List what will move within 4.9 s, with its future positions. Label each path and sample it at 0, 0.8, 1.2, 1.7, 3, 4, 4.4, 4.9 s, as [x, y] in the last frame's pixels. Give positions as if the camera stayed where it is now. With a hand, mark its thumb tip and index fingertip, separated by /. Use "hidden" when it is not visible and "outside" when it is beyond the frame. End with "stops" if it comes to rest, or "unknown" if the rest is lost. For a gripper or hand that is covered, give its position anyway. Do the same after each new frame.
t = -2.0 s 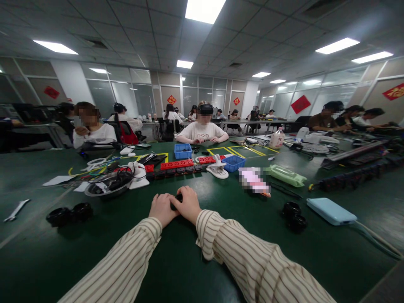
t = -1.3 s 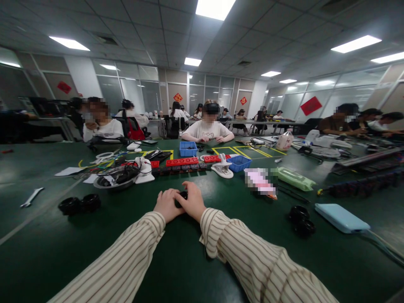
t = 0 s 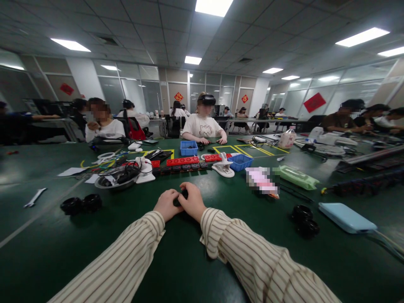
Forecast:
left hand: [182, 206]/[182, 199] [182, 206]/[182, 200] [182, 205]/[179, 188] [181, 207]/[182, 195] stops

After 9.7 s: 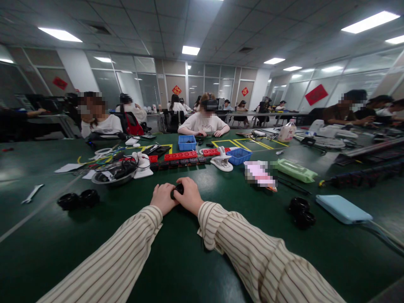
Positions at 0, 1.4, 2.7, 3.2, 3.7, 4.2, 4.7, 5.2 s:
right hand: [176, 191]/[177, 183] [173, 190]/[178, 181] [179, 189]/[178, 175] [177, 185]/[182, 174] [178, 191]/[176, 178] [174, 189]/[179, 178] [177, 190]/[177, 178] [176, 189]/[177, 181]

